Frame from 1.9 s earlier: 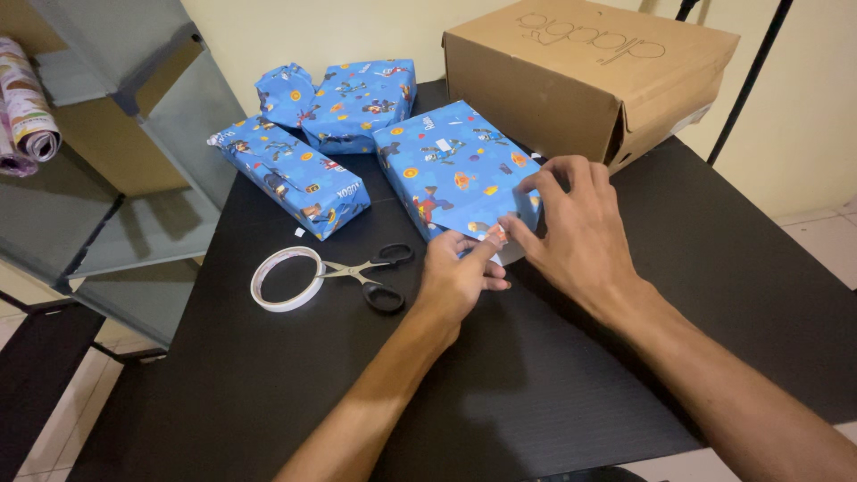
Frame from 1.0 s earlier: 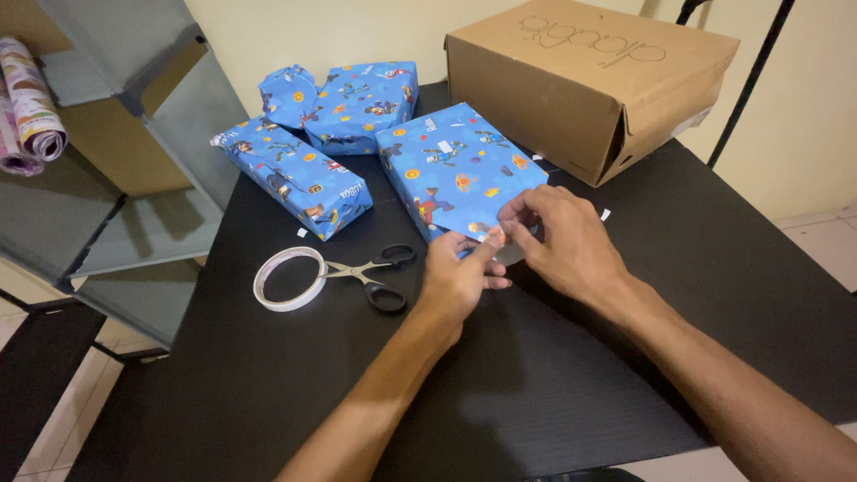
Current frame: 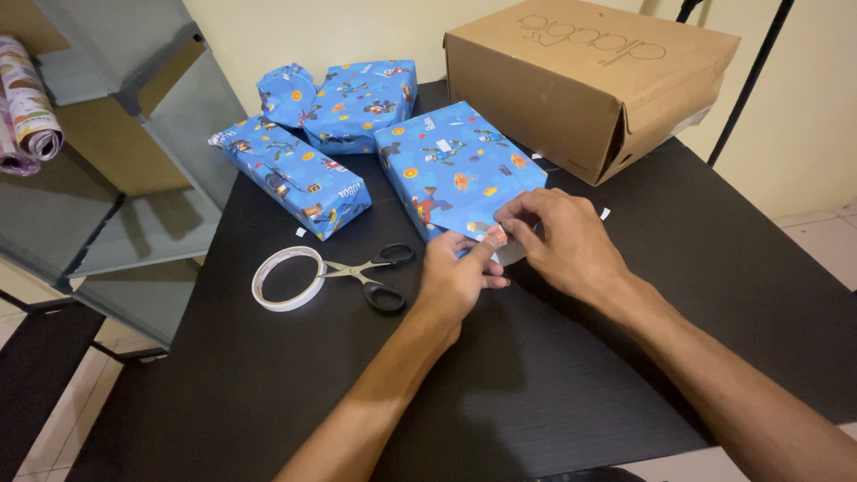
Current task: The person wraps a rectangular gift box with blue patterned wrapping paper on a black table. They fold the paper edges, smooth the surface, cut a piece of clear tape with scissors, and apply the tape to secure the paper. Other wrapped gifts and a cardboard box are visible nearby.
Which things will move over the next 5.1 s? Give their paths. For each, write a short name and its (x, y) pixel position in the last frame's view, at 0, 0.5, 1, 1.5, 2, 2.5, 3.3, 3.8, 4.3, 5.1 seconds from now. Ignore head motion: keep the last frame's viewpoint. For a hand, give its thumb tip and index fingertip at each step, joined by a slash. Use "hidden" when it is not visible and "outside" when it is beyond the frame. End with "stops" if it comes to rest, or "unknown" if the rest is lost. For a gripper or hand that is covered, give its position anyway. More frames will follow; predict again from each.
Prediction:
right hand: (510, 223)/(506, 215) (507, 227)/(515, 220) (513, 220)/(513, 217) (514, 223)/(512, 222) (512, 223)/(512, 222) (513, 216)/(527, 193) (512, 219)/(549, 174) (508, 221)/(538, 175) stops

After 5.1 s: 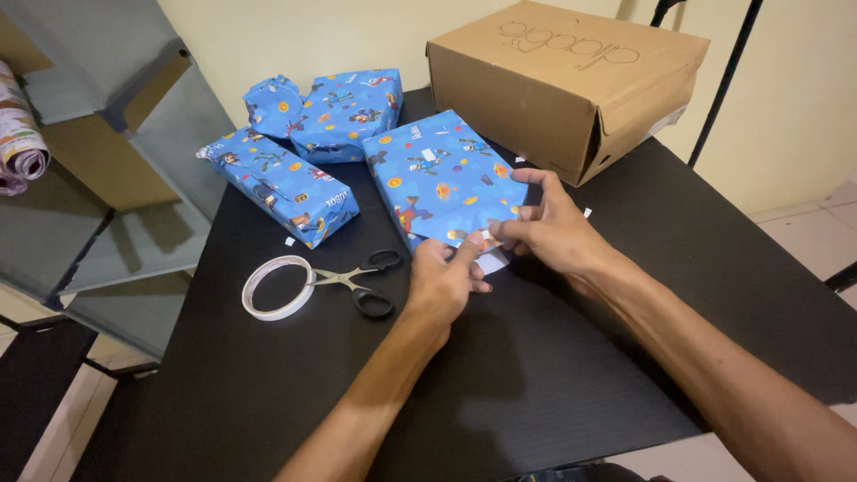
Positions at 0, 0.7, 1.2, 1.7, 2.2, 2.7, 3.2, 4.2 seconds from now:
left hand: (478, 233)/(485, 248) (485, 260)/(473, 295) (478, 245)/(473, 240) (479, 243)/(469, 242) (480, 241)/(468, 243) (480, 237)/(467, 244) (480, 236)/(463, 241) (467, 234)/(460, 240)
right hand: (495, 228)/(516, 177) (495, 230)/(513, 178) (490, 231)/(509, 180) (489, 233)/(507, 181) (488, 233)/(508, 181) (488, 234)/(503, 179) (486, 243)/(497, 179) (485, 242)/(493, 179)

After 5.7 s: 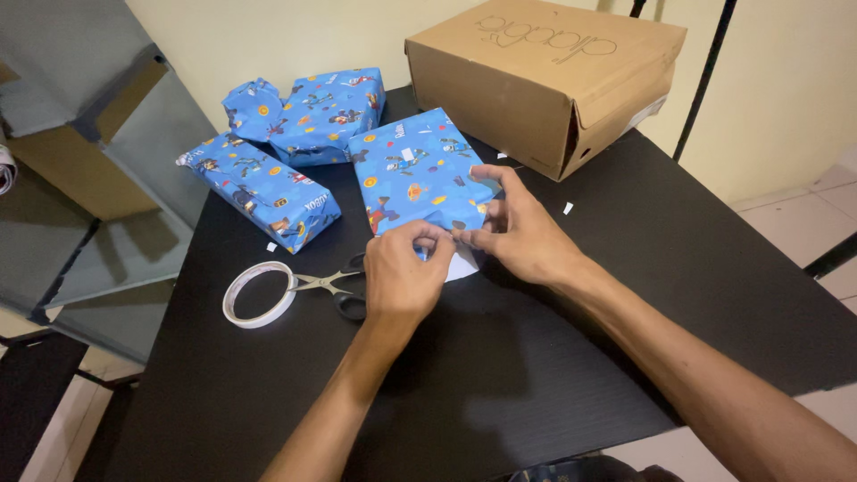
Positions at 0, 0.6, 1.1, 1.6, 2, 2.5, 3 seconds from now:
left hand: (447, 234)/(443, 238) (448, 237)/(438, 239) (419, 255)/(411, 260) (345, 222)/(337, 228) (348, 232)/(334, 177) (403, 243)/(418, 200) (398, 249)/(421, 225)
right hand: (463, 239)/(473, 174) (467, 233)/(475, 174) (461, 228)/(483, 173) (464, 226)/(478, 171) (459, 233)/(475, 172) (457, 239)/(469, 171) (474, 222)/(477, 200)

